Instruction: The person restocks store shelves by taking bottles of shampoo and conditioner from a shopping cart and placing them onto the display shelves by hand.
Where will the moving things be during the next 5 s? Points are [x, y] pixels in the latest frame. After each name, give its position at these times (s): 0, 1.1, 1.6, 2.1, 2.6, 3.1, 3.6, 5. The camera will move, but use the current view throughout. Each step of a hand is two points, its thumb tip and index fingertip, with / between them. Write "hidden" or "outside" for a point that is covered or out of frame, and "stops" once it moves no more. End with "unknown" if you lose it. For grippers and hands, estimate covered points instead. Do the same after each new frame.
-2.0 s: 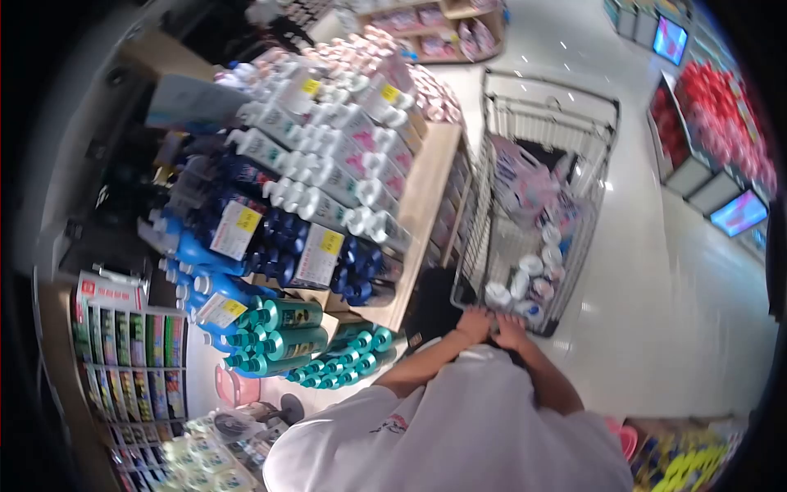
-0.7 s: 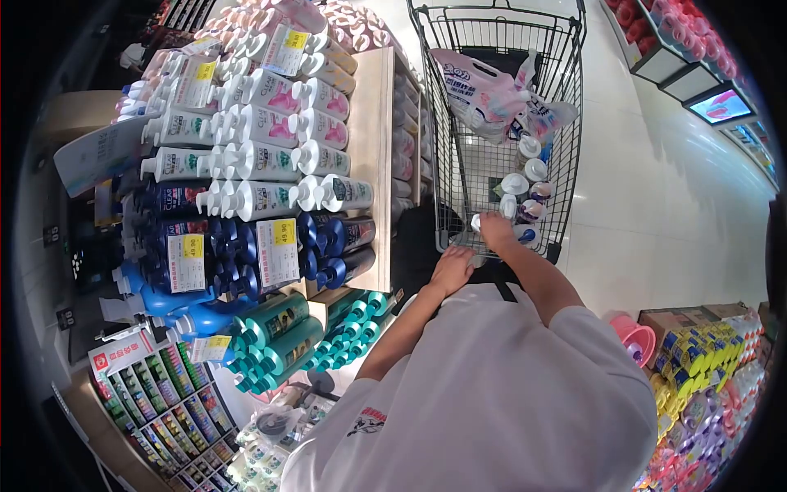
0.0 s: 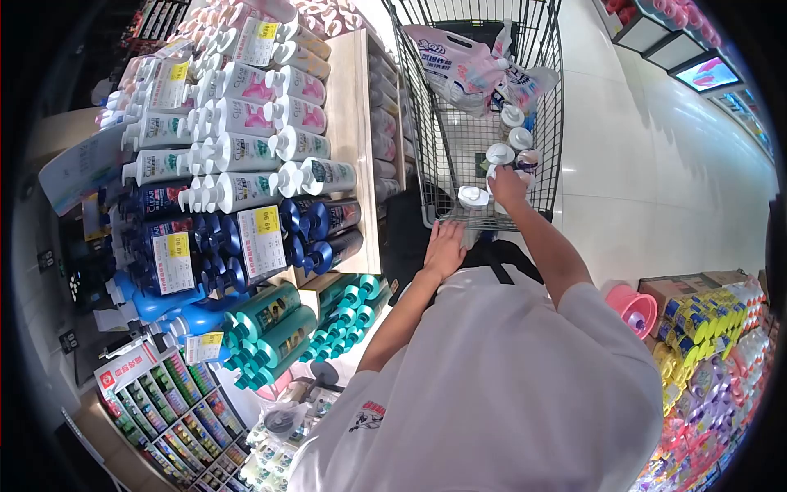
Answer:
white and green CLEAR pump bottle: [499, 155] [499, 155] [496, 156] [484, 150] [481, 179] [493, 239] [489, 234] [457, 242]
left hand: [464, 247]/[463, 223] [461, 252]/[460, 227] [461, 252]/[458, 226] [455, 246]/[452, 229] [440, 202]/[457, 197] [459, 237]/[512, 252] [482, 227]/[503, 233] [429, 222]/[467, 218]
right hand: [490, 180]/[499, 171] [500, 169]/[499, 165] [504, 157]/[498, 148] [489, 151]/[495, 141] [499, 172]/[502, 156] [516, 162]/[509, 169] [500, 193]/[486, 192] [459, 249]/[472, 200]

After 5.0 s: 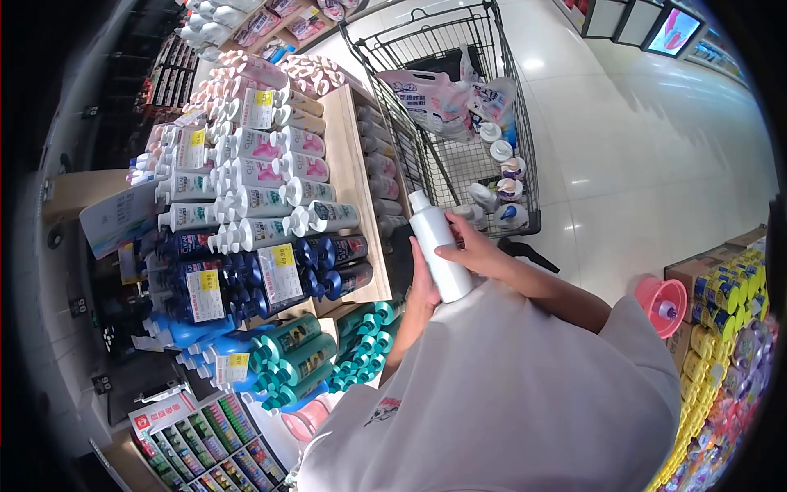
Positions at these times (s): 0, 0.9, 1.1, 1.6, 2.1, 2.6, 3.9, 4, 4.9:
white and green CLEAR pump bottle: [439, 250] [435, 256] [434, 262] [431, 267] [428, 267] [408, 239] [323, 189] stops
left hand: [411, 236]/[447, 228] [375, 222]/[390, 229] [385, 231]/[389, 248] [390, 254]/[384, 264] [389, 248]/[384, 252] [386, 231]/[371, 234] [304, 177]/[291, 182] [306, 178]/[293, 183] [462, 229]/[453, 209]
right hand: [437, 253]/[446, 211] [435, 270]/[424, 240] [432, 271]/[421, 246] [429, 280]/[416, 259] [427, 277]/[414, 257] [446, 245]/[443, 229] [482, 227]/[485, 218] [483, 229]/[484, 219] [490, 225]/[488, 219]

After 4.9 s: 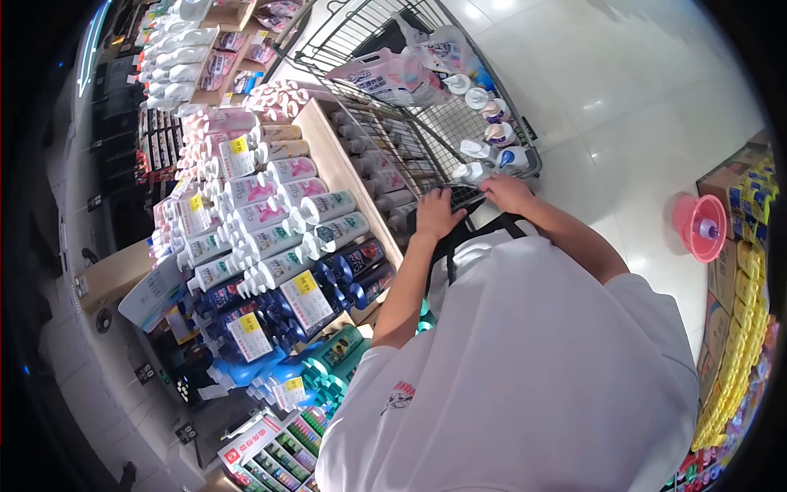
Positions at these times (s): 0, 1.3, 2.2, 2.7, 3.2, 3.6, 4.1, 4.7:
metal shopping cart: [424, 105] [424, 97] [419, 82] [394, 65] [376, 49] [357, 38] [333, 31] [325, 29]
white and pink CLEAR pump bottle: [470, 173] [470, 173] [470, 173] [470, 173] [470, 173] [470, 173] [470, 173] [372, 71]
left hand: [461, 209]/[447, 191] [462, 217]/[439, 193] [449, 200]/[426, 175] [421, 173]/[405, 150] [404, 154]/[393, 135] [398, 134]/[389, 125] [395, 117]/[378, 109] [393, 109]/[376, 100]
right hand: [490, 195]/[488, 189] [539, 170]/[525, 151] [511, 167]/[498, 132] [486, 135]/[477, 102] [471, 116]/[465, 83] [437, 89]/[442, 74] [401, 87]/[391, 82] [377, 73]/[374, 65]

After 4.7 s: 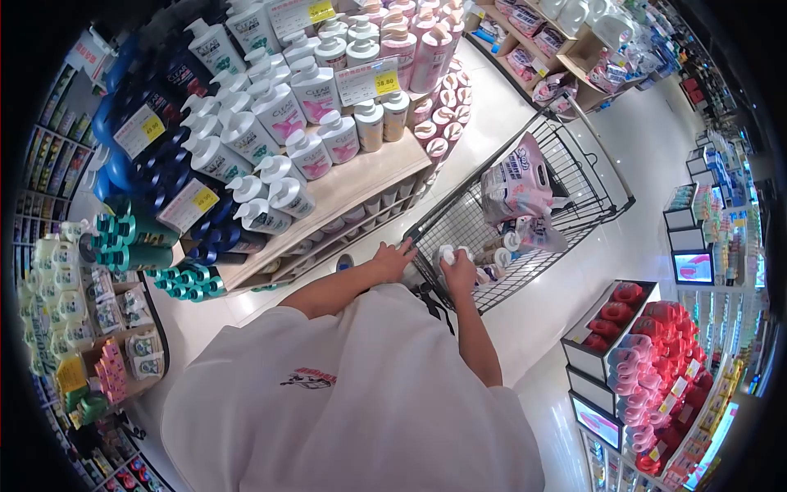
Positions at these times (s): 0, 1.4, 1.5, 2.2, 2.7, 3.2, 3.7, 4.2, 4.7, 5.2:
metal shopping cart: [516, 207] [509, 223] stops
white and pink CLEAR pump bottle: [446, 257] [421, 280] [418, 280] [413, 276] [411, 267] [415, 278] [423, 273] [412, 263] [388, 222] [342, 177]
left hand: [400, 273]/[414, 251] [422, 244]/[448, 279] [420, 246]/[445, 279] [412, 239]/[440, 270] [412, 244]/[433, 277] [413, 258]/[433, 282] [429, 267]/[428, 260] [412, 244]/[423, 258] [367, 214]/[387, 226] [301, 222]/[310, 229]
right hand: [443, 260]/[454, 256] [464, 241]/[453, 239] [463, 243]/[451, 241] [455, 246]/[439, 232] [461, 246]/[437, 232] [468, 248]/[431, 234] [462, 244]/[434, 230] [444, 239]/[423, 233] [390, 201]/[410, 188] [319, 175]/[352, 155]

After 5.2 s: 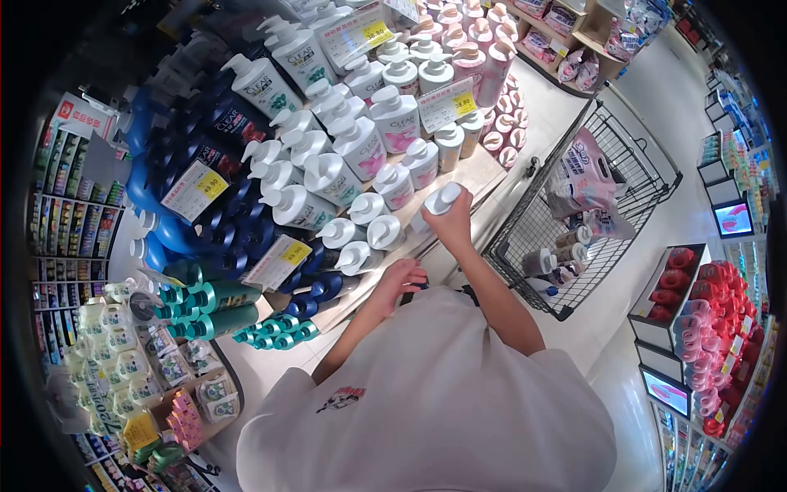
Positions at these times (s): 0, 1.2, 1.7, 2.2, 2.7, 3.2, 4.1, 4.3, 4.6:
white and pink CLEAR pump bottle: [437, 205] [410, 204] stops
white and pink CLEAR pump bottle: [539, 262] [539, 262] [539, 262] [540, 256] [521, 249] [522, 246] [493, 281] [476, 272] [449, 264]
left hand: [411, 260]/[418, 264] [376, 328]/[377, 332] [401, 316]/[399, 321] [397, 328]/[395, 333] [400, 327]/[399, 332] [457, 257]/[460, 261] [492, 288]/[505, 271] [472, 265]/[487, 263] [442, 240]/[473, 274]
right hand: [423, 210]/[451, 185] [415, 216]/[428, 191] [533, 261]/[545, 251] [547, 267]/[554, 256] [524, 251]/[526, 250] [548, 249]/[543, 243] [554, 247]/[526, 225] [514, 240]/[490, 218] [462, 248]/[465, 221]

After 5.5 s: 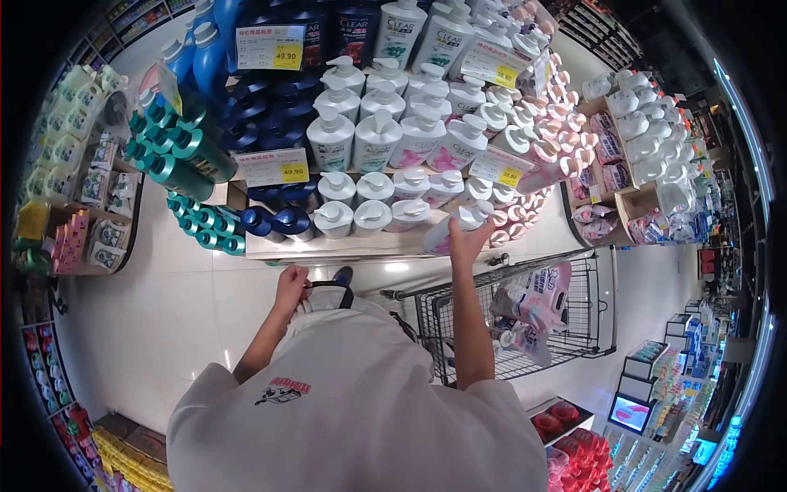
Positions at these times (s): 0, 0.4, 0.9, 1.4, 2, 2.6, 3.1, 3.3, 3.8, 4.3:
white and pink CLEAR pump bottle: [453, 230] [453, 217] [447, 211] [442, 210] stops
left hand: [307, 268]/[308, 274] [280, 311]/[282, 318] [277, 330]/[274, 333] [287, 312]/[282, 314] [348, 278]/[342, 277] [430, 335]/[443, 328] [431, 337]/[440, 329] [433, 340]/[442, 332] [444, 351]/[447, 344] [455, 363]/[454, 356]
right hand: [452, 219]/[488, 213] [444, 214]/[475, 209] [434, 207]/[464, 202] [438, 215]/[462, 206] [444, 346]/[449, 348] [451, 366]/[460, 363] [446, 367]/[453, 362] [449, 367]/[454, 364] [458, 375]/[463, 372] [469, 383]/[475, 379]

